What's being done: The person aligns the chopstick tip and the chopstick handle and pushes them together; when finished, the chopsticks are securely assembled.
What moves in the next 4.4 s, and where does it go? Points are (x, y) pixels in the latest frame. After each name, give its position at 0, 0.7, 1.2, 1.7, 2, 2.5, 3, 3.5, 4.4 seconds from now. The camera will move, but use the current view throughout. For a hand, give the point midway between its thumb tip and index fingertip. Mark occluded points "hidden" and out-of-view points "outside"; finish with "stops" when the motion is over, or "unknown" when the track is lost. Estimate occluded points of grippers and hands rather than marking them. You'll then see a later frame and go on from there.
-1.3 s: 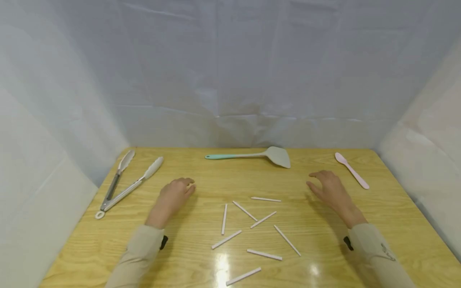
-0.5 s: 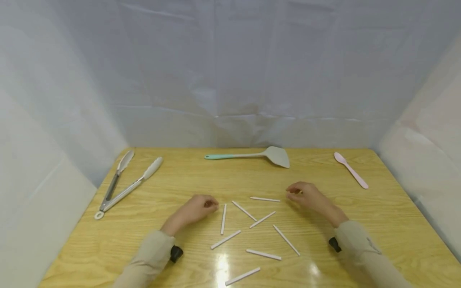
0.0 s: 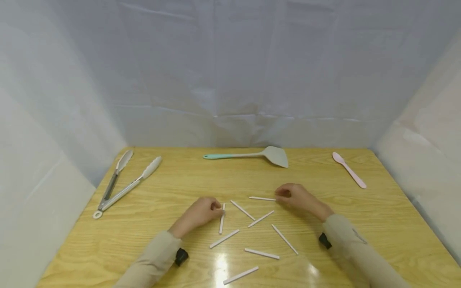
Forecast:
pale pink chopstick handle: (222, 218) (222, 218) (220, 216) (222, 209) (220, 207) (223, 200) (230, 191) stops
pale pink chopstick tip: (264, 198) (263, 199) (263, 198) (264, 199) (264, 198) (264, 195) (260, 189) stops
left hand: (217, 208) (220, 210) (219, 208) (217, 208) (216, 206) (220, 199) (227, 189) stops
right hand: (269, 194) (260, 197) (259, 198) (260, 197) (261, 196) (261, 193) (257, 188) stops

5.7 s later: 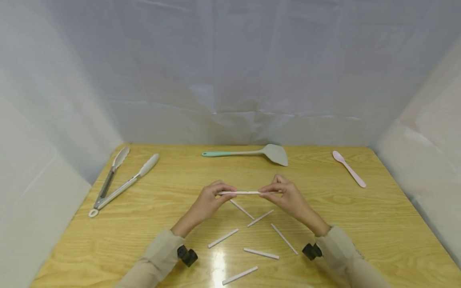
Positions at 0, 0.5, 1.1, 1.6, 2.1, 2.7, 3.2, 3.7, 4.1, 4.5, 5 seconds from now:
pale pink chopstick handle: (233, 193) (233, 193) (233, 192) (235, 192) (235, 192) (234, 193) (234, 190) (230, 187) (231, 182) (231, 177) (234, 174)
pale pink chopstick tip: (259, 193) (259, 193) (258, 192) (260, 192) (259, 191) (259, 192) (260, 190) (258, 187) (260, 182) (261, 178) (261, 173)
left hand: (230, 192) (230, 192) (229, 191) (230, 192) (229, 191) (230, 193) (229, 190) (224, 188) (222, 181) (220, 176) (222, 173)
right hand: (254, 192) (253, 194) (252, 192) (253, 191) (252, 191) (252, 192) (252, 190) (255, 188) (259, 183) (262, 178) (262, 173)

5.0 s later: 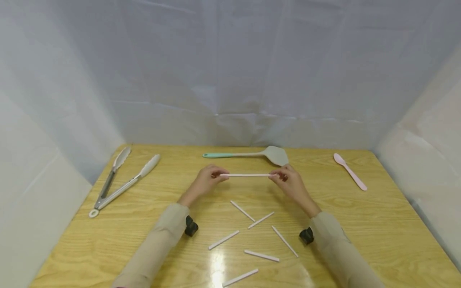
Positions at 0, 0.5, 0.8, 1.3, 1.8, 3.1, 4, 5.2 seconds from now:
left hand: (223, 175) (224, 173) (224, 173) (223, 173) (221, 174) (220, 173) (219, 172) (223, 203)
right hand: (263, 175) (261, 173) (260, 173) (261, 175) (262, 175) (263, 174) (264, 176) (263, 195)

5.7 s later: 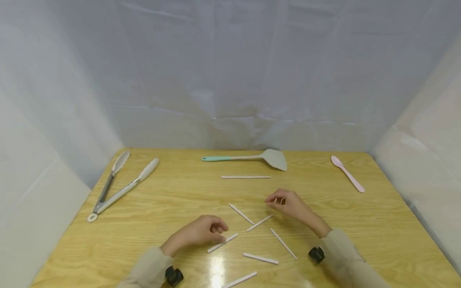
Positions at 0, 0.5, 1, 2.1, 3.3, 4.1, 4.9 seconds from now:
pale pink chopstick handle: (223, 243) (223, 241) (222, 239) (219, 211) (222, 200) (227, 196) (233, 193)
pale pink chopstick tip: (241, 214) (241, 214) (240, 213) (248, 199) (253, 199) (258, 192) (259, 193)
left hand: (221, 231) (220, 237) (219, 236) (216, 210) (219, 198) (222, 195) (227, 193)
right hand: (260, 202) (246, 208) (232, 212) (244, 199) (251, 198) (250, 192) (253, 193)

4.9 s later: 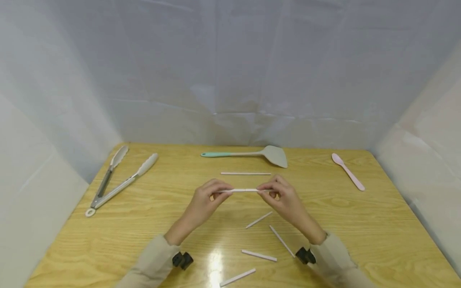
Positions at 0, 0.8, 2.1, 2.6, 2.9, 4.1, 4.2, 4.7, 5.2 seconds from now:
pale pink chopstick handle: (232, 190) (233, 190) (235, 191) (234, 189) (234, 186) (231, 182) stops
pale pink chopstick tip: (259, 190) (259, 191) (260, 191) (260, 189) (261, 185) (259, 181) stops
left hand: (227, 190) (227, 190) (229, 191) (229, 188) (227, 185) (221, 181) stops
right hand: (252, 191) (252, 192) (254, 192) (252, 188) (256, 187) (260, 180) (261, 179) (259, 177) (258, 177)

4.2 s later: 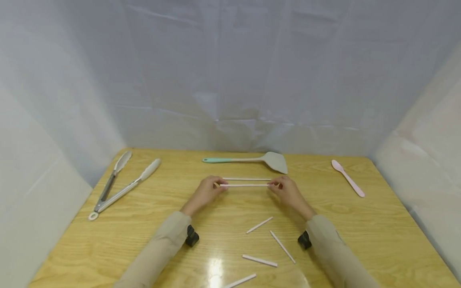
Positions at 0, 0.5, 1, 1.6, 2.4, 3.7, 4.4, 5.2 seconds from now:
left hand: (222, 185) (221, 184) (222, 184) (222, 185) (223, 183) (222, 183) (222, 187) (237, 229)
right hand: (261, 184) (259, 182) (259, 182) (260, 182) (260, 181) (258, 183) (260, 188) (255, 213)

